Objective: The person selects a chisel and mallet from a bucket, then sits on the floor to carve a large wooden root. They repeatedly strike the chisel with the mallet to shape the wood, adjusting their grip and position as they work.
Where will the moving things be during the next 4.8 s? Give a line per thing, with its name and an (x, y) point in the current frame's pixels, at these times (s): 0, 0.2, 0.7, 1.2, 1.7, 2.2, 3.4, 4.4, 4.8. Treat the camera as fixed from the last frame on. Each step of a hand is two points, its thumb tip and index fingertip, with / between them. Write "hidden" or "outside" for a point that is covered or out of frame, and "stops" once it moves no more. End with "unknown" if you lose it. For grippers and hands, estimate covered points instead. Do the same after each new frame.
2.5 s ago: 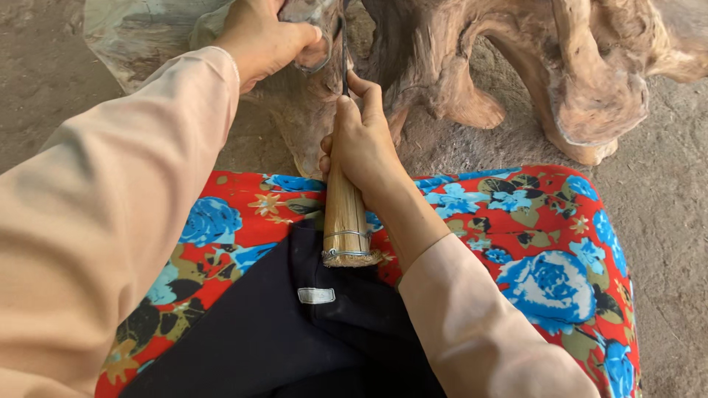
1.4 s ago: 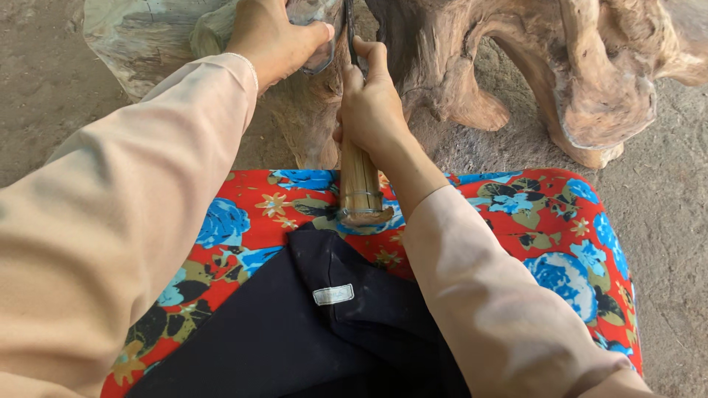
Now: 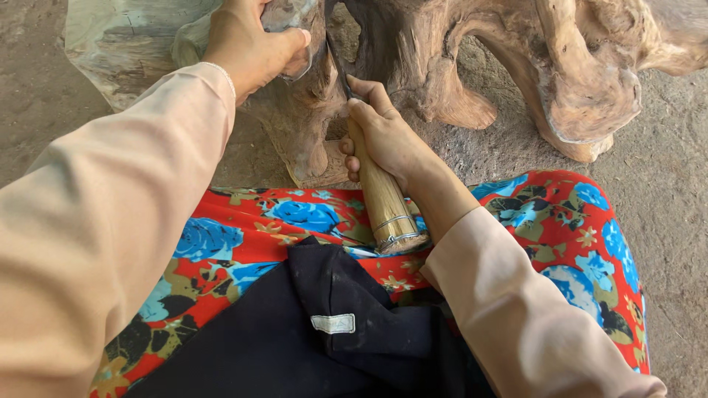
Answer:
wooden-handled chisel: (374, 179) (356, 189) (352, 187) (362, 176) (351, 146) (345, 152) (336, 146) (349, 127) (358, 87)
left hand: (303, 35)/(288, 9) (302, 37)/(289, 4) (306, 40)/(293, 25) (303, 40)/(291, 32) (312, 35)/(292, 19) (315, 34)/(293, 16) (314, 26)/(291, 16) (319, 23)/outside (324, 23)/outside
right hand: (354, 107)/(346, 91) (341, 109)/(338, 89) (337, 97)/(335, 77) (344, 94)/(340, 76) (335, 63)/(334, 49) (336, 60)/(336, 39) (339, 58)/(340, 33) (348, 37)/(343, 18) (353, 6)/(339, 13)

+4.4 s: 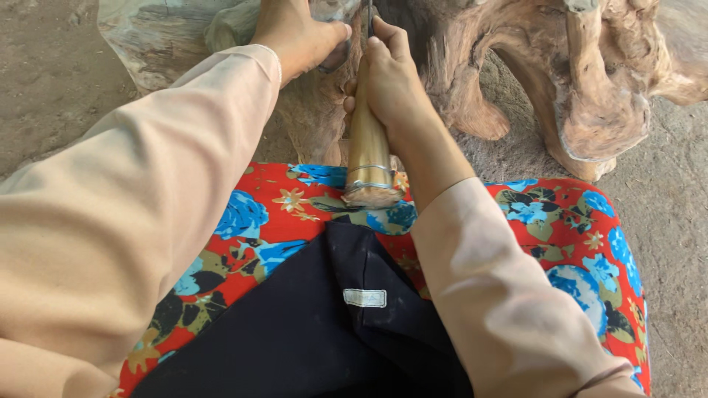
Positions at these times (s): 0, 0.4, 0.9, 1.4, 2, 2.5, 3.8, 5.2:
wooden-handled chisel: (367, 133) (381, 94) (395, 103) (387, 104) (390, 120) (414, 115) (435, 182) (361, 209)
left hand: (348, 28)/(323, 3) (353, 29)/outside (350, 29)/outside (350, 28)/outside (347, 22)/(321, 6) (346, 20)/(321, 8) (343, 29)/(328, 4) (323, 12)/(307, 20)
right hand: (378, 45)/(373, 26) (386, 16)/(370, 21) (385, 17)/(364, 29) (379, 24)/(369, 11) (380, 35)/(374, 29) (391, 37)/(378, 18) (401, 96)/(396, 67) (352, 112)/(356, 77)

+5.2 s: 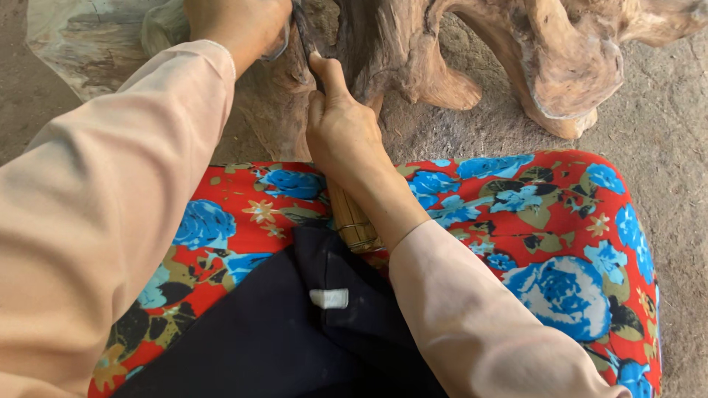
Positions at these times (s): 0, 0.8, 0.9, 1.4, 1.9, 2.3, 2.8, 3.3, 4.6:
wooden-handled chisel: (341, 193) (358, 200) (374, 201) (382, 203) (320, 193) (338, 200) (312, 172) (303, 198) (300, 204)
left hand: outside/(262, 4) outside outside/(248, 9) unknown
right hand: (316, 94)/(315, 57) (331, 106)/(317, 75) (328, 104)/(315, 72) (335, 105)/(329, 71) (311, 90)/(310, 59) (313, 94)/(310, 59) (312, 77)/(306, 47) (293, 84)/(300, 51) (306, 89)/(312, 59)

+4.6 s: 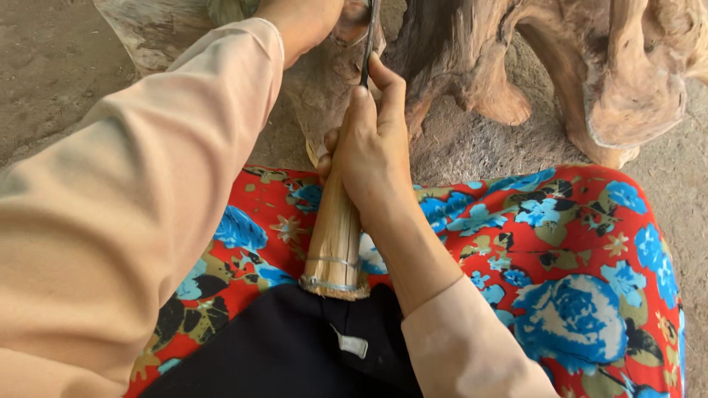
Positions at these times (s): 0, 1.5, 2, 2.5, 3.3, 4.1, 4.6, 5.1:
wooden-handled chisel: (337, 208) (333, 131) (320, 165) (351, 144) (436, 208) (361, 147) (383, 191) (377, 184)
right hand: (363, 89)/(371, 59) (369, 30)/(367, 4) (358, 50)/(366, 27) (372, 46)/(370, 21) (405, 100)/(393, 72) (371, 41)/(369, 19) (375, 80)/(383, 44) (370, 78)/(378, 48)

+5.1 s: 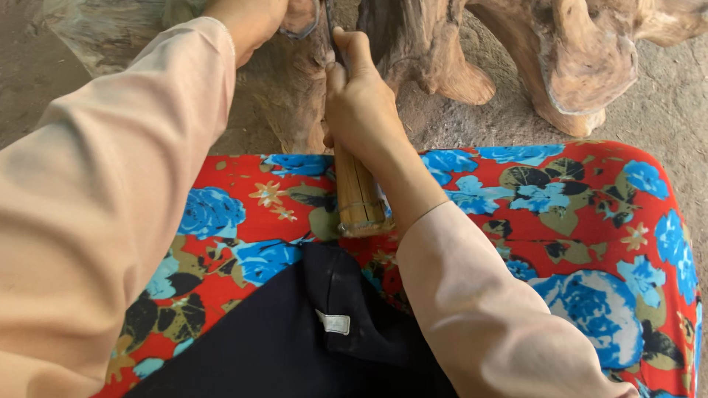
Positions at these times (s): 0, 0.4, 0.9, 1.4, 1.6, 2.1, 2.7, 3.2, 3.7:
wooden-handled chisel: (352, 171) (351, 170) (382, 199) (442, 195) (442, 192) (411, 193) (458, 188) (449, 189) (402, 186)
left hand: outside/(280, 5) outside/(274, 23) outside/(270, 15) outside/(281, 19) (304, 6)/(295, 22) (309, 20)/(295, 21) (313, 18)/(307, 20) (309, 22)/(303, 26) (307, 17)/outside
right hand: (330, 66)/(335, 37) (328, 66)/(334, 38) (349, 85)/(339, 59) (386, 92)/(365, 68) (381, 90)/(361, 65) (359, 83)/(346, 57) (386, 87)/(366, 66) (388, 88)/(365, 67) (368, 88)/(351, 69)

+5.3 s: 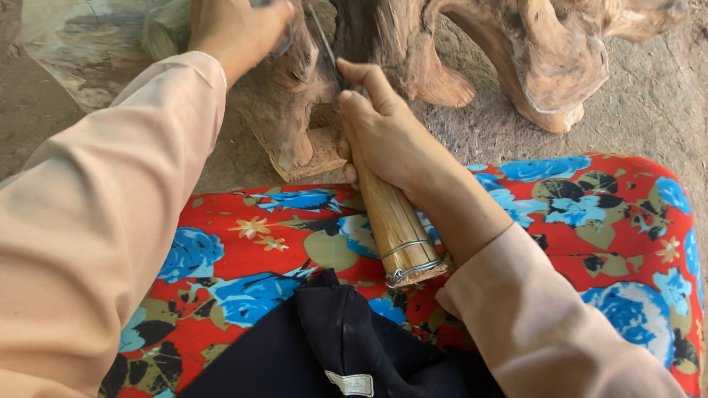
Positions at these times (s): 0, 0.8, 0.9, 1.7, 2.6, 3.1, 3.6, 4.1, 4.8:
wooden-handled chisel: (381, 199) (389, 206) (373, 205) (388, 191) (399, 188) (383, 183) (356, 176) (342, 156) (344, 157)
right hand: (338, 92)/(329, 68) (327, 112)/(316, 89) (316, 110)/(306, 87) (323, 94)/(306, 72) (327, 90)/(313, 66) (322, 79)/(305, 61) (323, 77)/(320, 50) (317, 69)/(309, 51) (309, 58)/(303, 36)

